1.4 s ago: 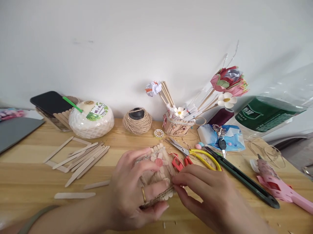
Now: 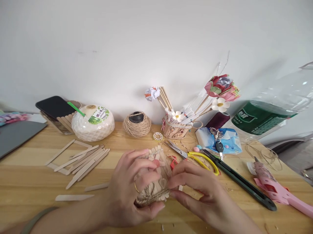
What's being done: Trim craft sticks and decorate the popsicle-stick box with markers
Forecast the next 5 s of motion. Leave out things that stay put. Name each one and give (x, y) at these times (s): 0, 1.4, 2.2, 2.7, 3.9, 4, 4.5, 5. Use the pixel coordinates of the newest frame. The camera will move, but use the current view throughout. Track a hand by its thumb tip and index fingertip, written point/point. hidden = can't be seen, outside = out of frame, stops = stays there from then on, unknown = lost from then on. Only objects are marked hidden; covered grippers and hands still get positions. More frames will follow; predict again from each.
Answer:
decorated popsicle-stick box: (155, 175) (154, 186) (150, 185) (150, 184) (150, 180) (149, 178) (152, 173) (154, 176)
left hand: (157, 196)/(161, 179) (153, 195)/(152, 169) (153, 194)/(152, 155) (153, 190)/(153, 157) (154, 186)/(152, 155) (154, 183)/(152, 153) (153, 163)/(152, 156) (153, 167)/(152, 153)
right hand: (171, 188)/(169, 191) (158, 202)/(161, 154) (169, 195)/(171, 202) (168, 192)/(165, 203) (169, 191)/(167, 196) (168, 191)/(165, 191) (168, 179)/(166, 172) (172, 177)/(170, 177)

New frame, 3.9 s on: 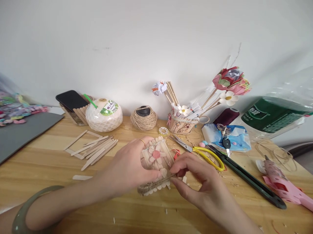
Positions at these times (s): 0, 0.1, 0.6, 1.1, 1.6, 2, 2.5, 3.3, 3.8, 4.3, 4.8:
decorated popsicle-stick box: (156, 165) (156, 163) (158, 159) (160, 162) (160, 163) (160, 162) (162, 161) (154, 156) (151, 154) stops
left hand: (160, 170)/(158, 144) (160, 168)/(158, 143) (160, 149)/(159, 144) (160, 153)/(158, 142) (157, 154)/(154, 138) (157, 155)/(155, 137) (158, 153)/(158, 139) (153, 138)/(150, 138) (151, 135)/(159, 130) stops
right hand: (174, 176)/(172, 179) (173, 175)/(171, 175) (174, 165)/(172, 159) (177, 164)/(175, 162) (178, 164)/(175, 162) (178, 164)/(176, 164) (177, 165)/(176, 163) (168, 173)/(166, 147) (161, 168)/(167, 154) (164, 170)/(162, 166) (165, 170)/(160, 166)

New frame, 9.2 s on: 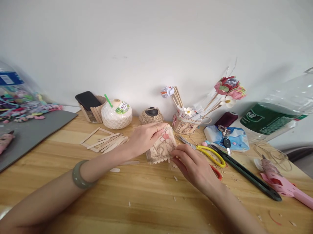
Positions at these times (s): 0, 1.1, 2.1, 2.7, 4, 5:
decorated popsicle-stick box: (161, 144) (166, 153) stops
left hand: (163, 131)/(167, 124) (162, 136)/(166, 129) (166, 138)/(168, 131) stops
right hand: (174, 157)/(170, 155) (176, 157)/(185, 156) (180, 163)/(185, 157) (180, 160)/(186, 157) (182, 161)/(178, 164) (182, 162)/(178, 165)

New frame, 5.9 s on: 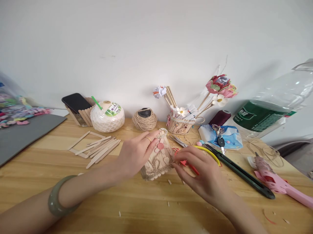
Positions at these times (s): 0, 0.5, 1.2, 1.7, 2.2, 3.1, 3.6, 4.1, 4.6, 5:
decorated popsicle-stick box: (157, 157) (157, 157) (157, 156) (155, 157) (154, 154) (154, 154) (155, 155) (155, 155) (153, 154) (152, 152)
left hand: (156, 140)/(160, 131) (158, 140)/(161, 132) (156, 139)/(157, 132) (160, 143)/(160, 134) (155, 138)/(159, 133) (160, 160)/(162, 137) (158, 159)/(161, 137) (157, 159)/(159, 141) (157, 158)/(160, 138) (156, 158)/(159, 141)
right hand: (177, 161)/(175, 162) (173, 166)/(168, 169) (174, 165)/(169, 164) (176, 164)/(171, 167) (185, 155)/(182, 158) (162, 164)/(164, 145) (160, 164)/(164, 144) (164, 164)/(164, 144) (162, 160)/(165, 145) (161, 159)/(166, 145)

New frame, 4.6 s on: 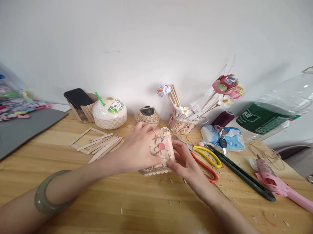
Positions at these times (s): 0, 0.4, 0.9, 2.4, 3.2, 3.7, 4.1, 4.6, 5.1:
left hand: (161, 157)/(163, 137) (159, 157)/(163, 140) (159, 157)/(163, 139) (163, 145)/(162, 144) (165, 147)/(167, 146) (159, 139)/(163, 140) (163, 144)/(161, 144) (156, 132)/(157, 136) (162, 145)/(162, 146)
right hand: (166, 159)/(168, 144) (166, 158)/(170, 144) (166, 159)/(170, 146) (161, 165)/(167, 147) (162, 163)/(167, 147) (164, 161)/(168, 146) (164, 160)/(168, 146) (162, 166)/(169, 144) (162, 167)/(169, 144)

